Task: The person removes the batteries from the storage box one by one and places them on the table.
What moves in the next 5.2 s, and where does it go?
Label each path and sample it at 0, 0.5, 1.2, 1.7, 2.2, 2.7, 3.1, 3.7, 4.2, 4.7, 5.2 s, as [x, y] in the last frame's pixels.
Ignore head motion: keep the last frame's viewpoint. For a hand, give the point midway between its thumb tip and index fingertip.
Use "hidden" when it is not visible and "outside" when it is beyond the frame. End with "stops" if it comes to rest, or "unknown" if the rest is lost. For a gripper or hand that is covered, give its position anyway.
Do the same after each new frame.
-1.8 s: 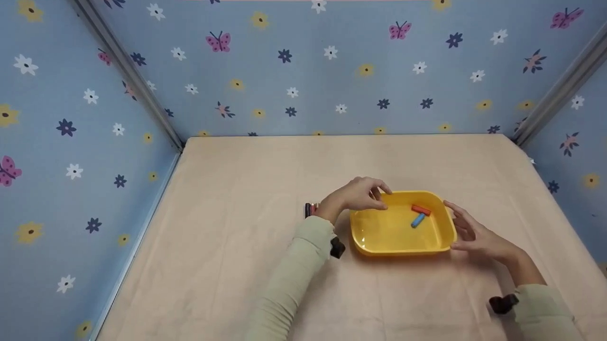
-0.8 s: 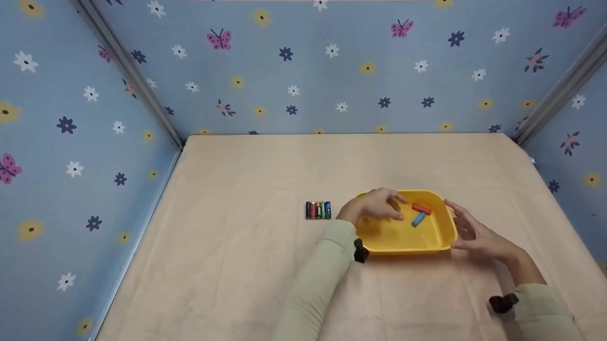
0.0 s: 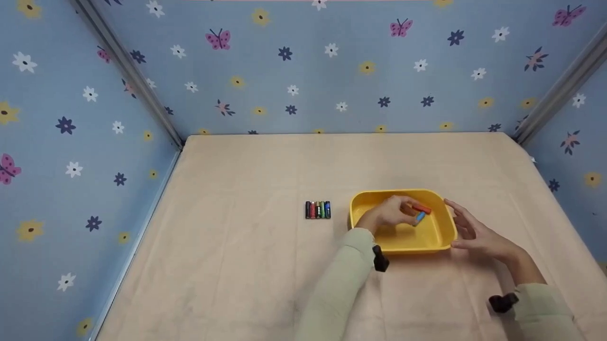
light blue battery: [419, 218] [420, 218] [414, 220] [413, 221] [414, 220] [413, 220] [411, 222] [414, 215] [408, 215] [390, 208] [363, 200]
left hand: [412, 212] [419, 216] [412, 221] [410, 218] [407, 222] [406, 222] [406, 223] [409, 215] [403, 214] [385, 207] [359, 199]

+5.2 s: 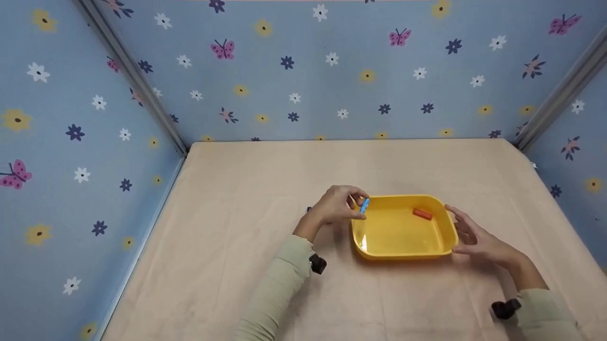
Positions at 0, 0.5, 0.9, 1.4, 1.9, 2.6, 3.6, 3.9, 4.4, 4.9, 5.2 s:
light blue battery: [364, 206] [341, 203] [318, 202] [310, 205] [305, 210] [305, 215] stops
left hand: [360, 205] [336, 201] [315, 200] [306, 203] [301, 207] [300, 211] [299, 211] [297, 203] [310, 194] [333, 196] [344, 197]

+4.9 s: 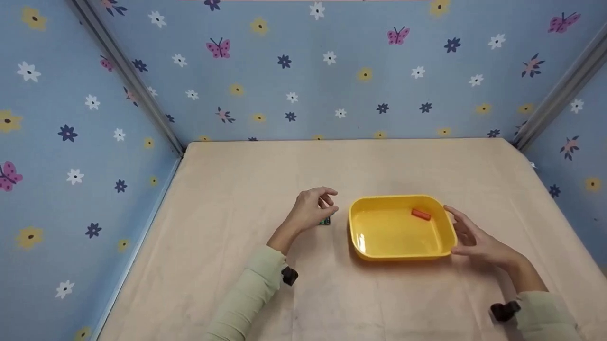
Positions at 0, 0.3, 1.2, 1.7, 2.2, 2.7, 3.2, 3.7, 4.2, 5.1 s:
orange-red battery: [421, 214] [421, 214] [421, 214] [421, 214] [421, 214] [421, 214] [421, 214] [423, 218] [427, 226] [428, 230]
left hand: [331, 197] [342, 198] [374, 201] [392, 203] [404, 205] [407, 206] [410, 209] [411, 212] [418, 221] [423, 229]

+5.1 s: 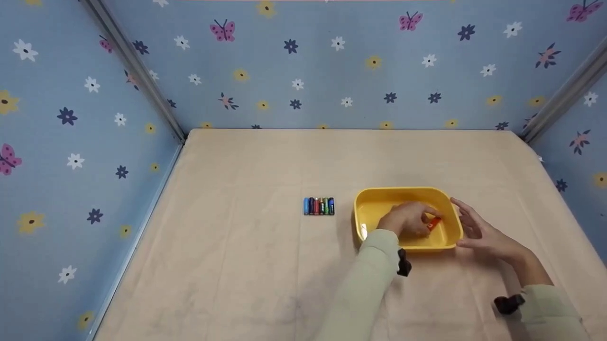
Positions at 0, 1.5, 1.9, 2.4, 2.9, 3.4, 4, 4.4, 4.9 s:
orange-red battery: [433, 223] [431, 225] [429, 225] [424, 226] [426, 218] [425, 208] [411, 202] [397, 200] [369, 198]
left hand: [428, 221] [427, 215] [425, 224] [417, 226] [419, 216] [419, 205] [405, 199] [391, 198] [363, 195]

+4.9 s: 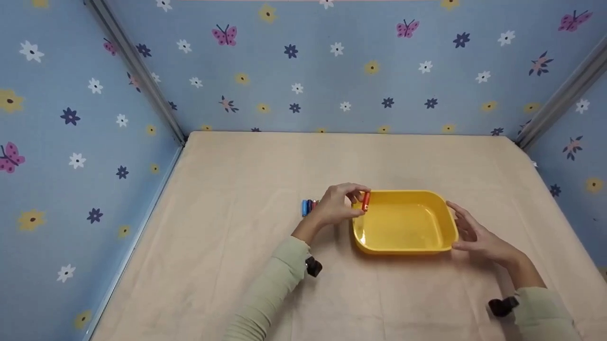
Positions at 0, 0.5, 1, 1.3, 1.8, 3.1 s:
orange-red battery: [366, 201] [334, 198] [306, 196] [300, 201] [300, 206] [302, 208]
left hand: [360, 198] [328, 195] [301, 192] [294, 197] [293, 203] [295, 204]

